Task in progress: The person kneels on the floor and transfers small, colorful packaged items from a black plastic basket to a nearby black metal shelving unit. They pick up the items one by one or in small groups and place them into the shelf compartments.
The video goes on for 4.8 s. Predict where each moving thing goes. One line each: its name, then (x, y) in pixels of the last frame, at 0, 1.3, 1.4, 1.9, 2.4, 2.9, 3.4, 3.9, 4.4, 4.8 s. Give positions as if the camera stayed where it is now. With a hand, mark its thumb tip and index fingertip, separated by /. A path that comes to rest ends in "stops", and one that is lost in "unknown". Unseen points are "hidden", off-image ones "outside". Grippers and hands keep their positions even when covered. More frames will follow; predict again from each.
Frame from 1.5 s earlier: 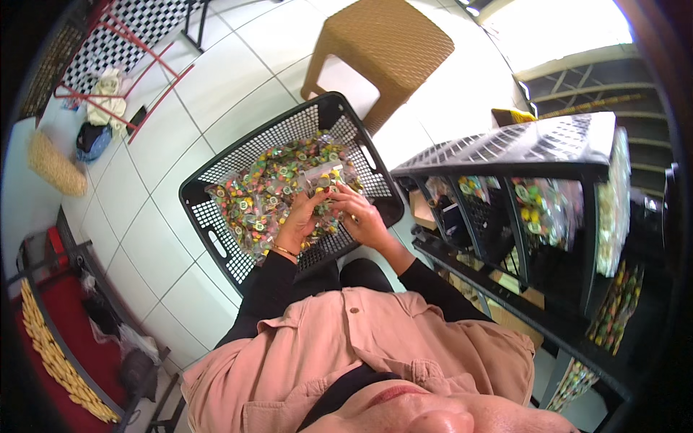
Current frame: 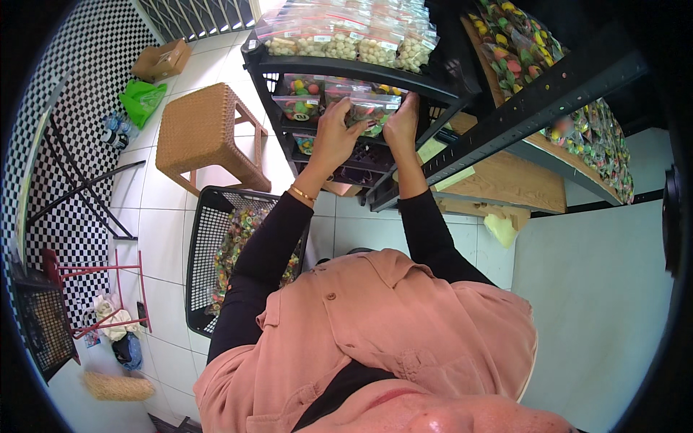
clear bag of colorful candy: (374, 115) (371, 108) (367, 111) (365, 116) (380, 110) (378, 112) (389, 101) (378, 108) (381, 103) (381, 103)
left hand: (365, 125)/(358, 108) (360, 124)/(361, 97) (357, 123)/(361, 99) (347, 131)/(345, 113) (351, 135)/(350, 115) (350, 136)/(349, 115) (351, 137)/(348, 116) (349, 165)/(344, 148) (328, 195)/(324, 179) (270, 255)/(267, 250)
right hand: (393, 102)/(404, 86) (382, 119)/(383, 97) (375, 118)/(372, 95) (374, 105)/(376, 96) (365, 64)/(372, 55) (384, 70)/(384, 69) (383, 115)/(418, 88) (388, 117)/(408, 103) (380, 120)/(385, 115) (385, 112)/(393, 110)

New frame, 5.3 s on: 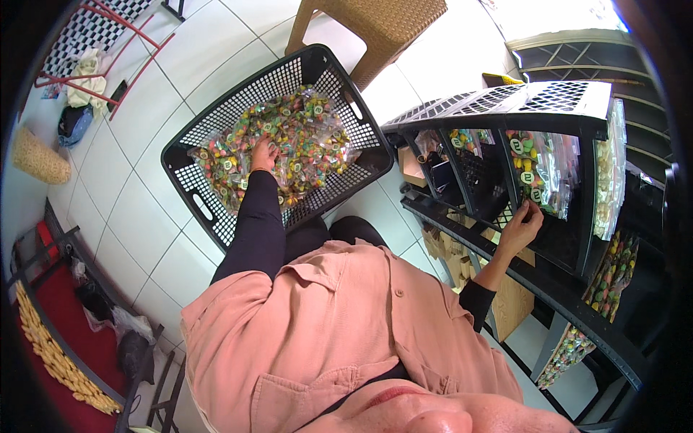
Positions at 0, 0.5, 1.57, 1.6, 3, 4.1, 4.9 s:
clear bag of colorful candy: hidden (252, 145) (306, 157) (316, 158) (518, 195) (534, 203) (533, 205)
clear bag of colorful candy: hidden (344, 153) (352, 158) (360, 164) (535, 194) hidden hidden
left hand: (268, 137)/(267, 133) (261, 145)/(257, 145) (305, 142)/(313, 137) (315, 141)/(324, 138) (524, 178)/(527, 185) (513, 201)/(529, 189) (513, 203)/(526, 193)
right hand: (525, 202)/(529, 202) (368, 157)/(365, 147) (370, 166)/(375, 161) (379, 173)/(383, 166) (544, 200)/(548, 198) (521, 209)/(535, 211) (516, 203)/(547, 217)

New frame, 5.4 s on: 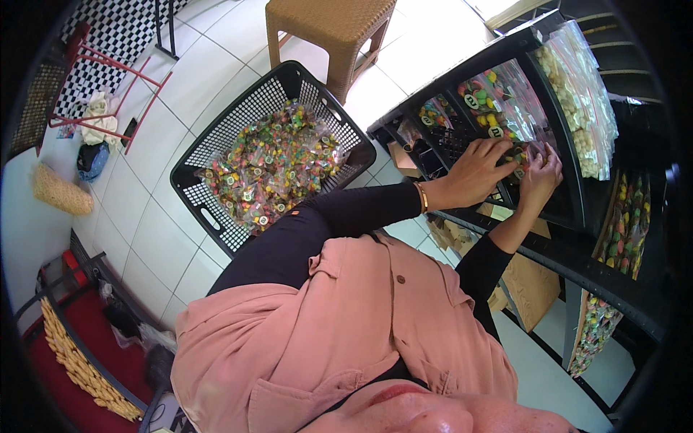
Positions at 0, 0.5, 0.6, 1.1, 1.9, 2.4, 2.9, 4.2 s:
clear bag of colorful candy: (523, 159) (522, 171) (523, 170) (524, 169) (525, 169) (525, 170) (522, 174) (524, 163)
left hand: (495, 180)/(517, 166) (487, 181)/(509, 160) (485, 177)/(506, 152) (478, 169)/(498, 141) (490, 188)/(507, 175) (489, 188)/(504, 173) (490, 185)/(505, 165) (486, 180)/(506, 163)
right hand: (542, 152)/(548, 142) (546, 164)/(552, 163) (543, 171)/(556, 164) (506, 178)/(523, 161) (543, 142)/(544, 140) (547, 153)/(545, 147) (534, 168)/(561, 186) (563, 164)/(542, 142)

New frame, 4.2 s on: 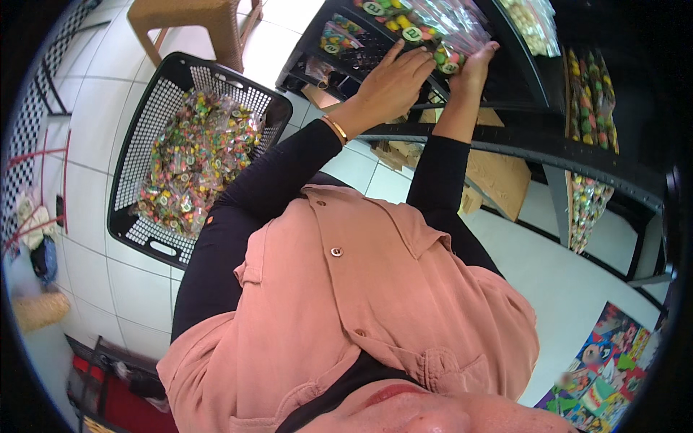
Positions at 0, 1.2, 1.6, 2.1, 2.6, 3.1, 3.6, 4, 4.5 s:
small bag of multicolored candy: hidden hidden hidden hidden hidden hidden hidden (235, 132) (238, 159)
small bag of multicolored candy: hidden hidden hidden hidden hidden (209, 180) (207, 154) (207, 173) (215, 154)
left hand: (419, 86)/(435, 62) (412, 87)/(429, 57) (409, 87)/(428, 60) (276, 108)/(278, 94) (206, 192)/(202, 189) (217, 183)/(214, 179) (209, 157)/(214, 157) (205, 170)/(204, 172) (224, 154)/(226, 150)
right hand: (499, 49)/(466, 32) (452, 66)/(458, 56) (440, 74)/(463, 69) (355, 114)/(359, 94) (258, 128)/(254, 126) (230, 142)/(222, 132) (218, 157)/(222, 148) (234, 153)/(241, 142) (232, 152)/(235, 146)

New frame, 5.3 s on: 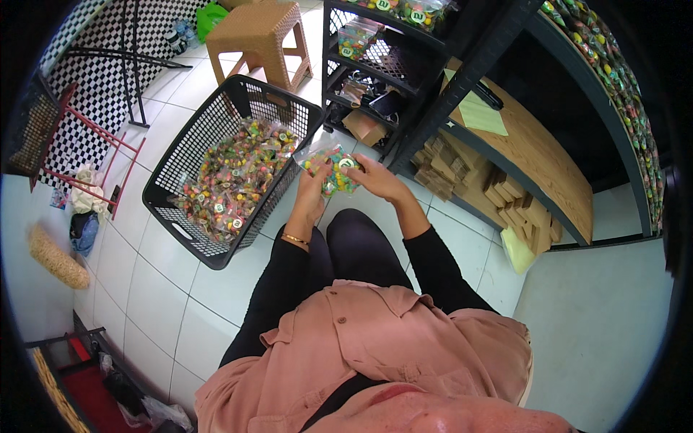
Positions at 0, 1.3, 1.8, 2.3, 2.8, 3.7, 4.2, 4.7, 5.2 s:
black plastic basket: (233, 171) (233, 171) (233, 171) (233, 171) (233, 171) (233, 171) (233, 171) (247, 178) (248, 174)
small bag of multicolored candy: (345, 170) (396, 41) (386, 35) (386, 35) (386, 35) hidden hidden hidden hidden
small bag of multicolored candy: (318, 158) (327, 152) (328, 108) (398, 47) (309, 101) (395, 46) (384, 34) stops
left hand: (331, 163)/(330, 152) (337, 162)/(335, 155) (336, 118)/(337, 112) (293, 137)/(296, 129) (330, 122)/(326, 113) (275, 153)/(279, 148) (288, 203)/(282, 199) (290, 219)/(286, 211) (278, 197)/(273, 193)
right hand: (342, 171)/(345, 165) (395, 50)/(413, 52) (341, 132)/(336, 117) (396, 52)/(405, 52) (335, 135)/(336, 109) (400, 54)/(409, 52) (398, 53)/(418, 48) (284, 177)/(279, 176) (282, 168)/(278, 166)

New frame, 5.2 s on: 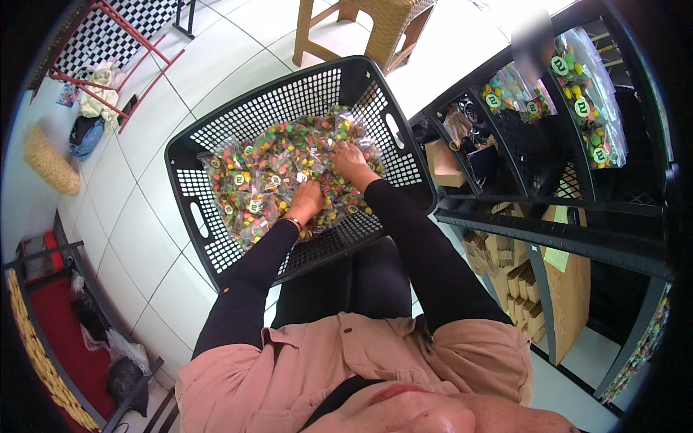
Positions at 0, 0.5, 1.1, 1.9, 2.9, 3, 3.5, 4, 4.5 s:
small bag of multicolored candy: hidden (345, 167) (364, 148) (520, 114) (542, 124) (542, 124) hidden hidden hidden
small bag of multicolored candy: hidden (323, 189) (322, 156) (468, 154) (529, 162) (528, 166) (517, 116) (514, 113) (524, 118)
left hand: (321, 195)/(317, 187) (329, 196)/(317, 187) (320, 162)/(324, 150) (462, 168)/(463, 155) (511, 155)/(527, 146) (509, 155)/(528, 150) (466, 142)/(479, 133) (379, 139)/(386, 132) (328, 164)/(322, 161)
right hand: (338, 164)/(334, 158) (339, 177)/(342, 162) (368, 159)/(362, 141) (515, 114)/(528, 120) (550, 164)/(522, 150) (546, 162)/(519, 150) (513, 119)/(523, 118) (512, 121)/(524, 121) (445, 130)/(451, 120)

